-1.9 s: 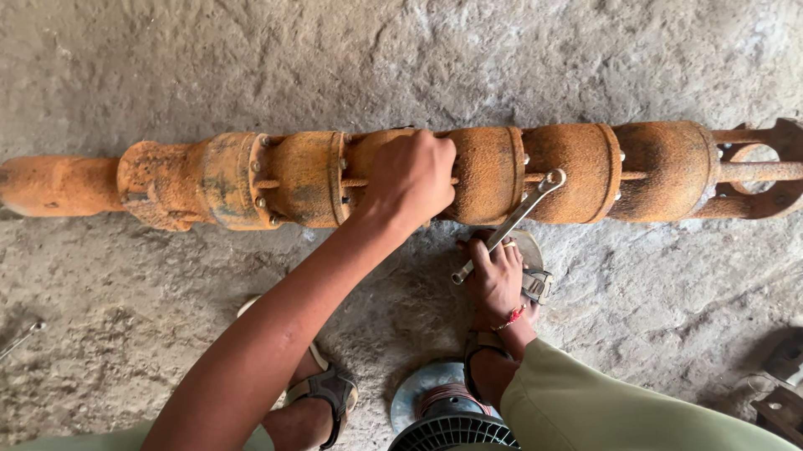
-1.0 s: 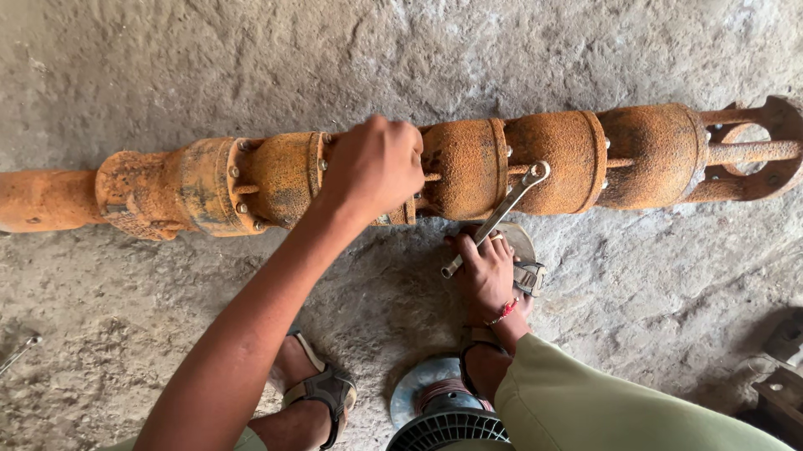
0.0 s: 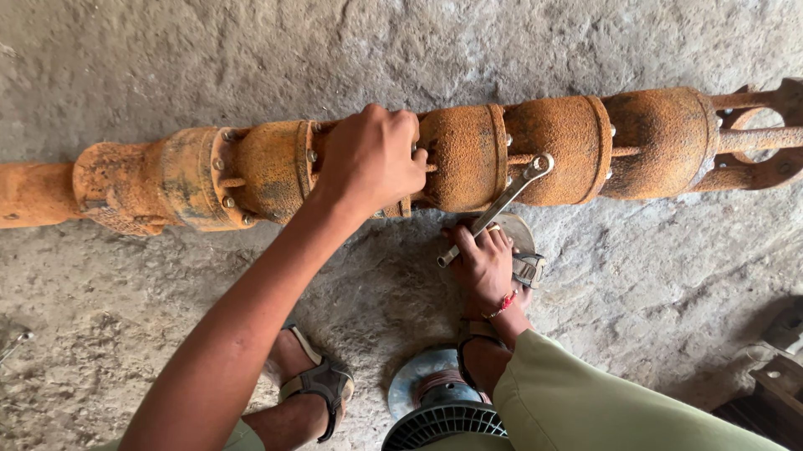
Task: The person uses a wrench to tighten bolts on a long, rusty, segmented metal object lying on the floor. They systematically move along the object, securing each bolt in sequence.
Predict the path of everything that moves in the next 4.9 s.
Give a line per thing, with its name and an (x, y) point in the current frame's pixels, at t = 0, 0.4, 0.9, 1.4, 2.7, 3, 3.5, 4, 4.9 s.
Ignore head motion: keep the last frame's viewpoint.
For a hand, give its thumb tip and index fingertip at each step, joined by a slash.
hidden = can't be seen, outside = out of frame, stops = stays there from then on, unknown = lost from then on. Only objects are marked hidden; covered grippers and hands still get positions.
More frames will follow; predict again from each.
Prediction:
silver ring wrench: (497, 209) (502, 214) (504, 219) (649, 229) (443, 32) (436, 28) (427, 17) outside (474, 109)
long rusty segmented pump body: (379, 168) (379, 168) (379, 168) (378, 167) (373, 166) (373, 166) (374, 166) (373, 168) (362, 203)
left hand: (407, 147)/(392, 155) (390, 149)/(397, 156) (421, 124)/(416, 125) (389, 93)/(384, 115) (394, 103)/(387, 126) (392, 106)/(387, 126) (389, 104)/(386, 127) (424, 120)/(410, 129) (430, 183)/(428, 175)
right hand: (448, 244)/(453, 232) (451, 240)/(458, 229) (460, 251)/(459, 231) (662, 223)/(649, 211) outside outside outside outside outside

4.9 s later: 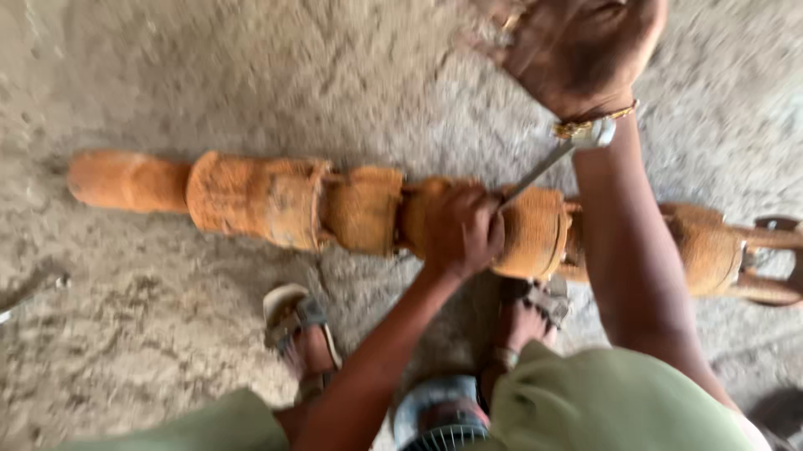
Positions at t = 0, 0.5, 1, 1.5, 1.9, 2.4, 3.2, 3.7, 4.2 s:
silver ring wrench: (553, 160) (552, 193) (533, 233) (523, 285) (497, 291) (488, 281) (503, 276) (529, 282) (536, 272)
left hand: (500, 215)/(498, 208) (495, 211)/(500, 196) (491, 209)/(502, 204) (489, 221)/(503, 217) (489, 223)/(499, 226) (488, 218)/(493, 224) (474, 172)/(467, 180) (482, 170)/(473, 175) (479, 167)/(470, 172)
right hand: outside outside (730, 55)/(589, 94) (754, 139)/(591, 217) (497, 400)/(478, 371) (462, 337)/(469, 312) (490, 284)/(496, 283) (522, 284)/(522, 274) (524, 287)/(536, 285)

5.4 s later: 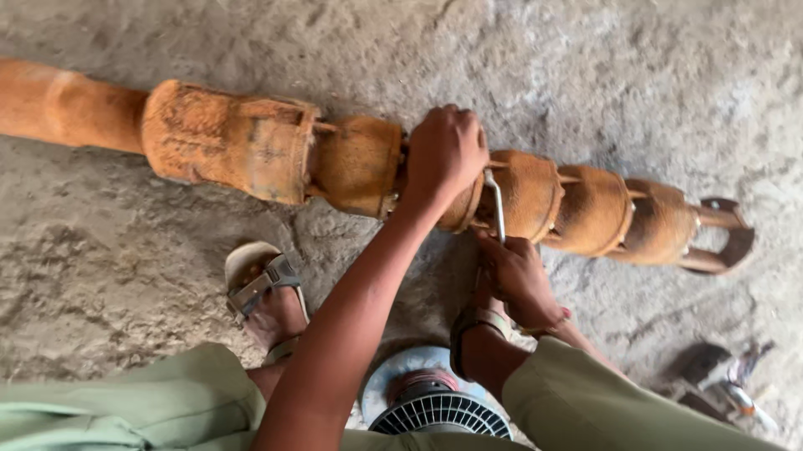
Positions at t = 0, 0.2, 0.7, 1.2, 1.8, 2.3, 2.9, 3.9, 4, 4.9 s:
silver ring wrench: (501, 242) (478, 247) (516, 246) (510, 247) (507, 256) (561, 231) (569, 124) (508, 95) (525, 95) (513, 248)
left hand: (474, 123)/(466, 132) (475, 126)/(465, 133) (469, 125)/(461, 141) (469, 123)/(461, 138) (467, 121)/(457, 139) (469, 123)/(458, 142) (505, 173)/(492, 168) (484, 127)/(475, 147) (483, 123)/(469, 148) (479, 118)/(463, 143)
right hand: (486, 234)/(490, 257) (480, 234)/(481, 260) (485, 251)/(491, 256) (503, 271)/(488, 281) (446, 290)/(455, 284) (562, 251)/(572, 252) (555, 111)/(544, 137) (519, 52)/(514, 86) (532, 59)/(523, 90) (496, 276)/(502, 259)

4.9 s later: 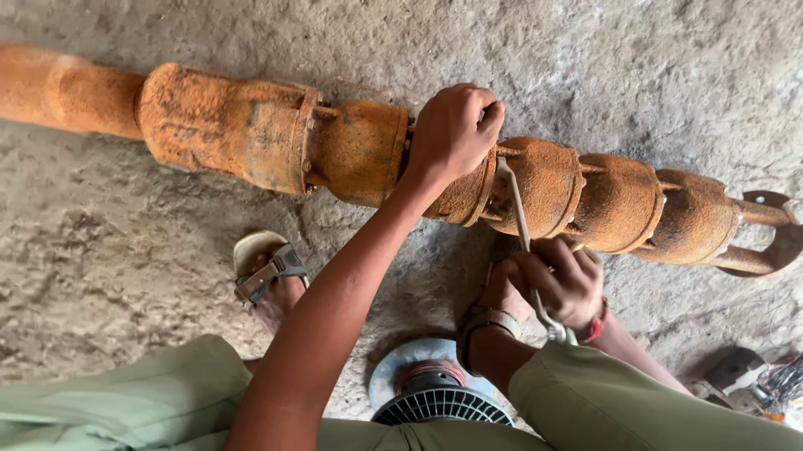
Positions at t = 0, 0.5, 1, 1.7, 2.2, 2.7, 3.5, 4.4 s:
silver ring wrench: (526, 247) (482, 247) (490, 251) (575, 232) (553, 93) (558, 85) (594, 142) (495, 246)
left hand: (496, 104)/(478, 131) (499, 137)/(485, 144) (504, 158)/(486, 156) (513, 139)/(504, 139) (507, 125)/(491, 140) (510, 128)/(496, 139) (503, 123)/(480, 148) (496, 148)/(482, 148)
right hand: (505, 274)/(513, 258) (481, 246)/(482, 231) (496, 252)/(488, 234) (565, 220)/(558, 235) (521, 84)/(543, 124) (535, 75)/(546, 115) (541, 117)/(540, 167) (504, 270)/(492, 249)

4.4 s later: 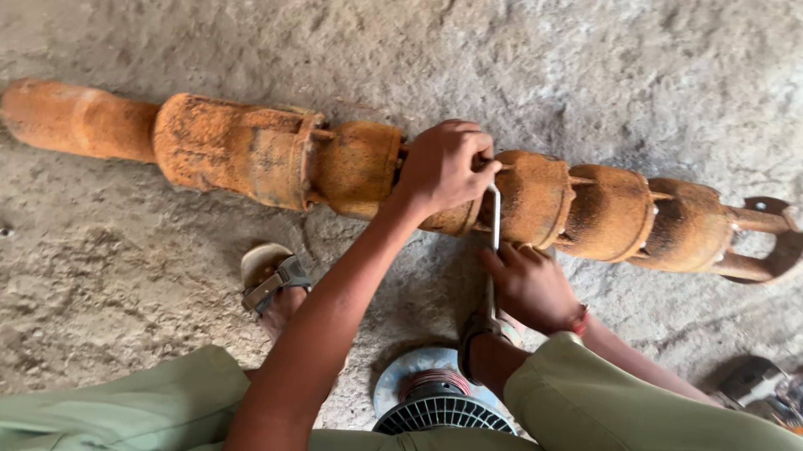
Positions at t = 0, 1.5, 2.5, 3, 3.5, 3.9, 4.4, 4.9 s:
silver ring wrench: (493, 257) (480, 265) (577, 232) stops
left hand: (491, 162)/(477, 162) (463, 176)/(470, 166) (464, 174)/(470, 186) (463, 171)/(467, 178) (479, 179)/(473, 182) (473, 171)/(474, 172) (466, 170)/(462, 178) (471, 172)/(470, 190)
right hand: (502, 280)/(490, 260) (477, 275)/(465, 273) (543, 255)/(540, 244) (542, 250)/(539, 238) (541, 247)/(540, 236) (542, 249)/(542, 239) (542, 246)/(538, 235) (541, 245)/(536, 236)

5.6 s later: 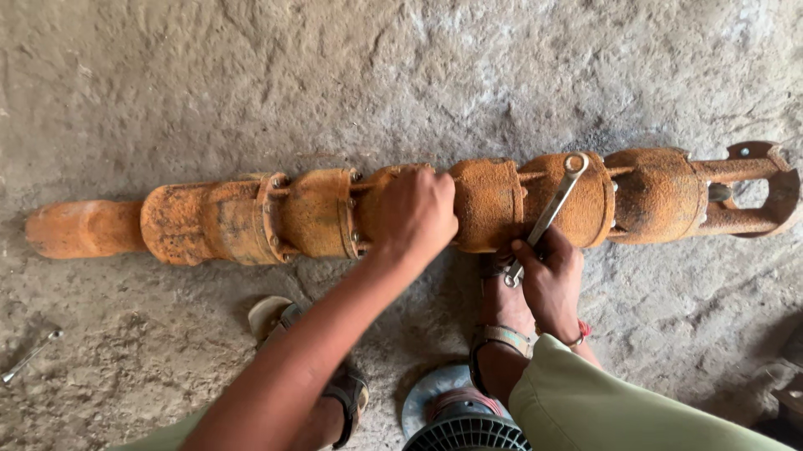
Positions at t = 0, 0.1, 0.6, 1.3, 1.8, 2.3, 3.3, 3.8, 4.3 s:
left hand: (427, 197)/(430, 203) (427, 198)/(429, 199) (420, 197)/(425, 204) (438, 190)/(434, 198) (428, 197)/(430, 204) (441, 192)/(442, 212) (419, 202)/(426, 201) (418, 198)/(426, 181) (416, 201)/(421, 191)

